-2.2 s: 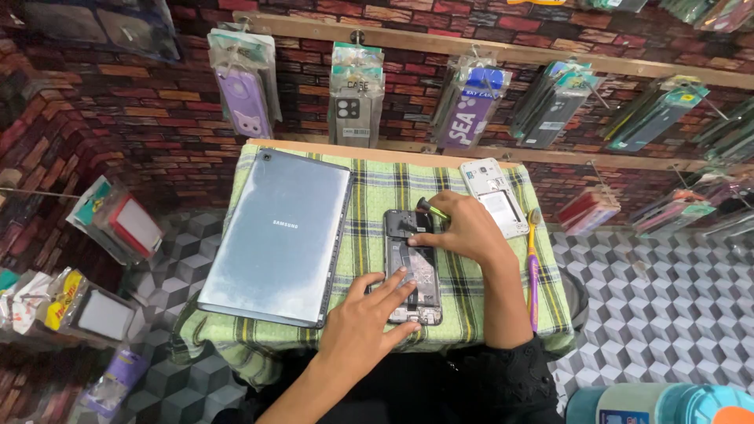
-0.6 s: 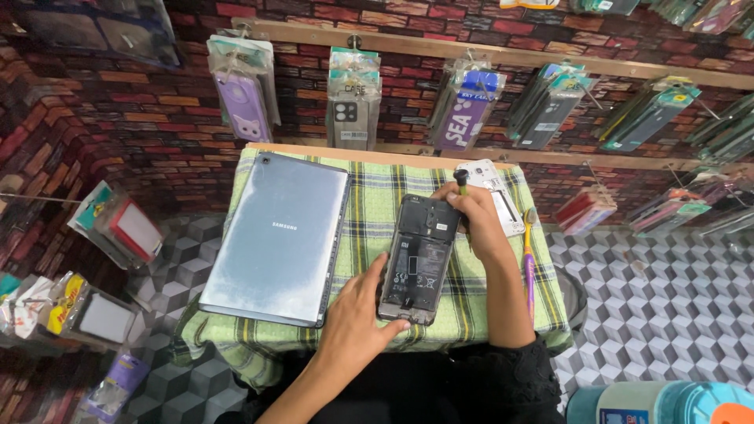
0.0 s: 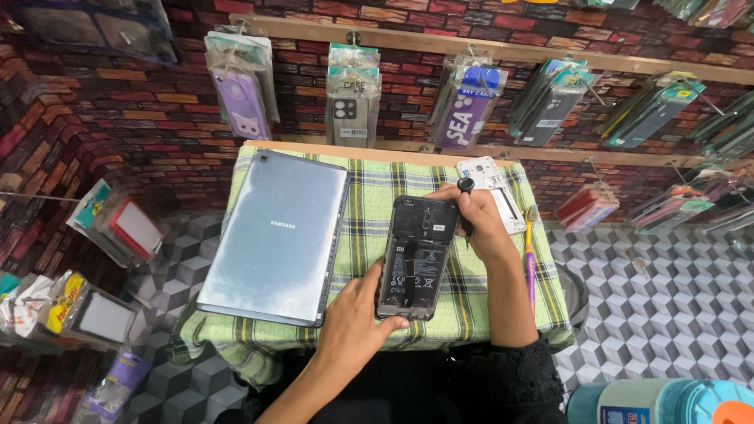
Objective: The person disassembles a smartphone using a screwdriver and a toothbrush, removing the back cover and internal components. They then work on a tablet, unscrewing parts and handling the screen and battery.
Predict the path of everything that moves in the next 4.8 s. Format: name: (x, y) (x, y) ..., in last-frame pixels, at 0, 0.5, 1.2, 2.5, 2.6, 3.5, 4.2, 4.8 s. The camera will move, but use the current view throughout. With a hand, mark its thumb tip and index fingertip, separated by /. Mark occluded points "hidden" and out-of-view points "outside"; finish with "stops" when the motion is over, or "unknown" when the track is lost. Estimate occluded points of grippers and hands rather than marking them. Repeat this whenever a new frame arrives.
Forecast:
green and black screwdriver: (467, 200) (434, 190) (461, 187) (444, 183) (444, 184) (444, 188) (448, 183) (441, 183)
black plastic motherboard cover: (424, 218) (410, 212) (411, 222) stops
left hand: (411, 328)/(375, 261) (413, 324)/(385, 254) (422, 324)/(390, 271) stops
right hand: (465, 196)/(428, 203) (430, 198)/(423, 166) (458, 178)/(481, 163) (438, 196)/(458, 157) (439, 198)/(460, 157) (438, 195)/(456, 157) (451, 189)/(467, 160) (434, 191)/(454, 157)

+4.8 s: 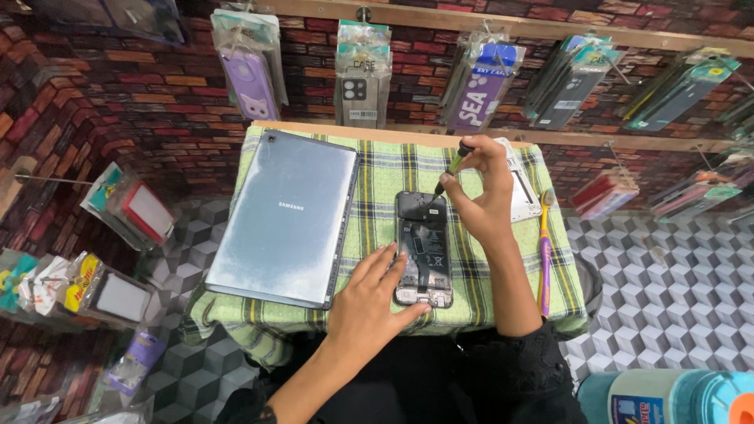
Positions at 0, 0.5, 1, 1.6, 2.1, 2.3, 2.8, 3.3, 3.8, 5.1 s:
green and black screwdriver: (452, 168) (453, 171) (455, 167) (449, 169) (450, 169) (451, 169) (446, 174) (453, 175) (454, 171) (440, 182)
right hand: (445, 177)/(467, 141) (454, 181)/(467, 145) (445, 176)/(471, 138) (441, 179)/(462, 140) (442, 180)/(463, 141) (442, 179)/(465, 141) (441, 180)/(459, 149) (453, 183)/(469, 149) (447, 180)/(470, 145) (429, 204)/(423, 187)

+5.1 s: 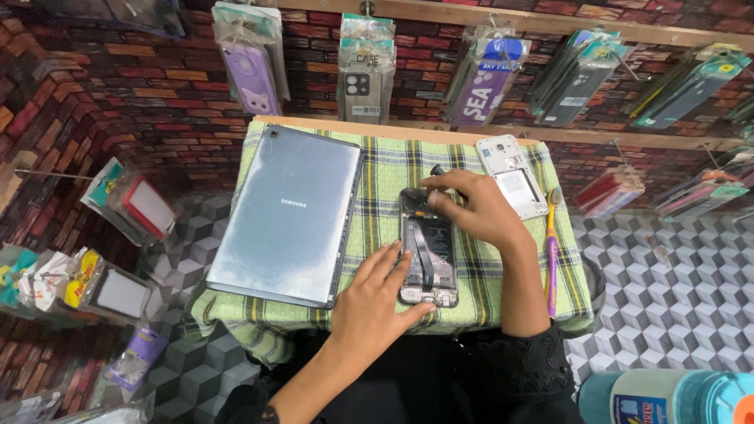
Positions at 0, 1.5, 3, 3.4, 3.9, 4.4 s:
green and black screwdriver: (443, 179) (483, 182) (470, 171) (464, 168) (443, 196) (453, 178)
black plastic motherboard cover: (422, 203) (461, 166) (465, 167) (456, 169) stops
right hand: (432, 202)/(426, 184) (475, 177)/(464, 151) (470, 180)/(464, 161) (439, 184)/(440, 169) (424, 217)/(421, 214) (428, 221)/(428, 185)

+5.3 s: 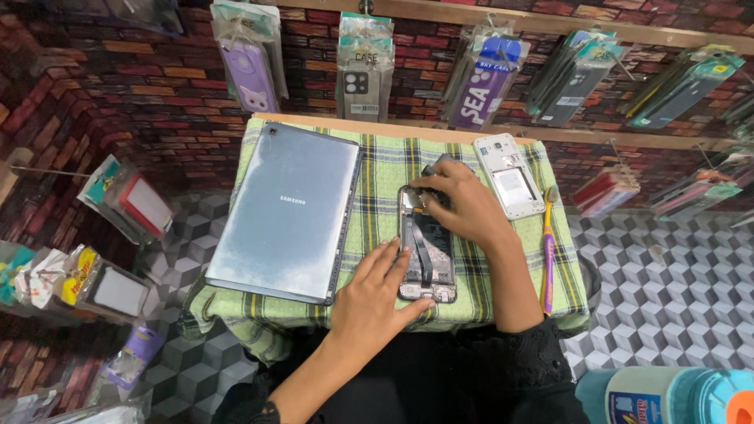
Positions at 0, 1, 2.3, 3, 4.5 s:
green and black screwdriver: (438, 181) (466, 158) (465, 155) (461, 149) (432, 178)
right hand: (426, 204)/(415, 184) (451, 158)/(489, 118) (454, 157)/(486, 119) (451, 159)/(439, 164) (421, 221)/(429, 196)

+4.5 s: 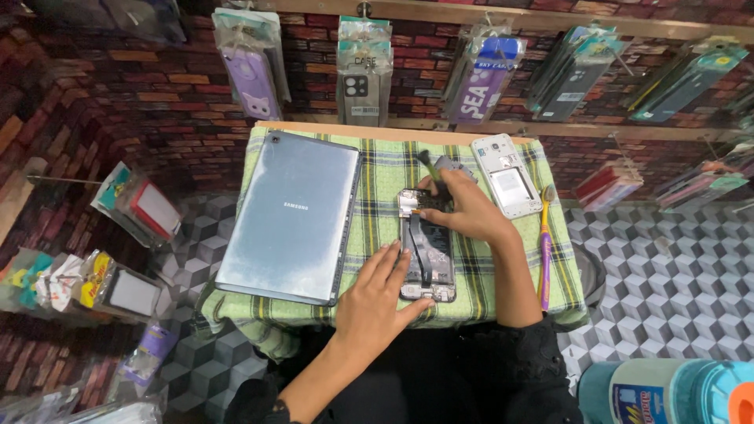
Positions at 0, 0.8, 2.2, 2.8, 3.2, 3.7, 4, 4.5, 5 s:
green and black screwdriver: (435, 175) (411, 228) (502, 167) (493, 177) (439, 225) (436, 229) (433, 223) (433, 226) (467, 207)
phone motherboard: (418, 203) (406, 203) (483, 171) (495, 184) (506, 196) stops
left hand: (432, 303)/(403, 253) (427, 304)/(397, 255) (428, 304)/(398, 254) (433, 303)/(402, 254) (432, 305)/(401, 258) (434, 308)/(394, 247) (434, 308)/(392, 245) (434, 309)/(391, 242) (434, 300)/(407, 257)
right hand: (425, 218)/(433, 193) (419, 216)/(429, 206) (502, 171)/(502, 159) (472, 156)/(470, 148) (416, 229)/(417, 216) (414, 227)/(416, 218) (410, 214)/(416, 210) (404, 212)/(418, 217) (438, 176)/(433, 172)

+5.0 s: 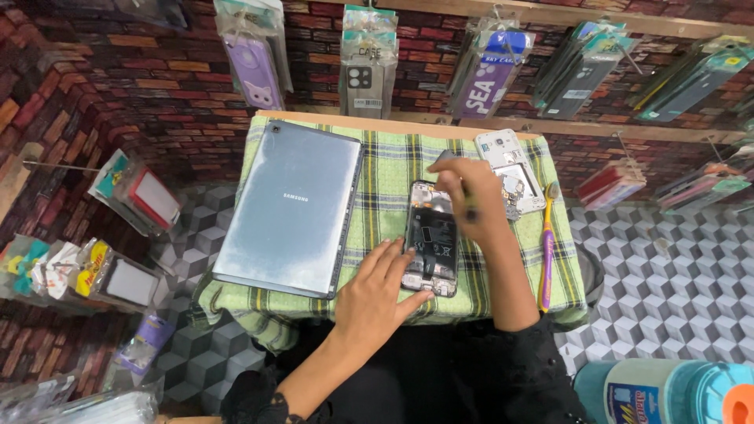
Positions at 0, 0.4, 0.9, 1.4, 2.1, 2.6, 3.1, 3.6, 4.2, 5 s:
green and black screwdriver: (468, 204) (471, 199) (452, 227) (497, 209) (480, 194) stops
yellow and purple toothbrush: (548, 243) (548, 243) (548, 243) (548, 243) (548, 243) (546, 237) (507, 231) (477, 223) (465, 239) (484, 232)
left hand: (432, 296)/(406, 252) (431, 293)/(424, 261) (418, 308)/(418, 287) (423, 292)/(417, 286) (426, 293)/(414, 291) (420, 288)/(421, 282) (426, 289)/(421, 282) (428, 290)/(425, 282) (431, 292)/(422, 285) (430, 285)/(417, 281)
right hand: (440, 171)/(435, 168) (461, 201)/(463, 189) (447, 226)/(445, 211) (480, 205)/(500, 185) (467, 208)/(488, 178) (532, 250)/(558, 238) (532, 267)/(514, 238) (492, 247)/(461, 211) (493, 259)/(461, 224) (504, 253)/(477, 220)

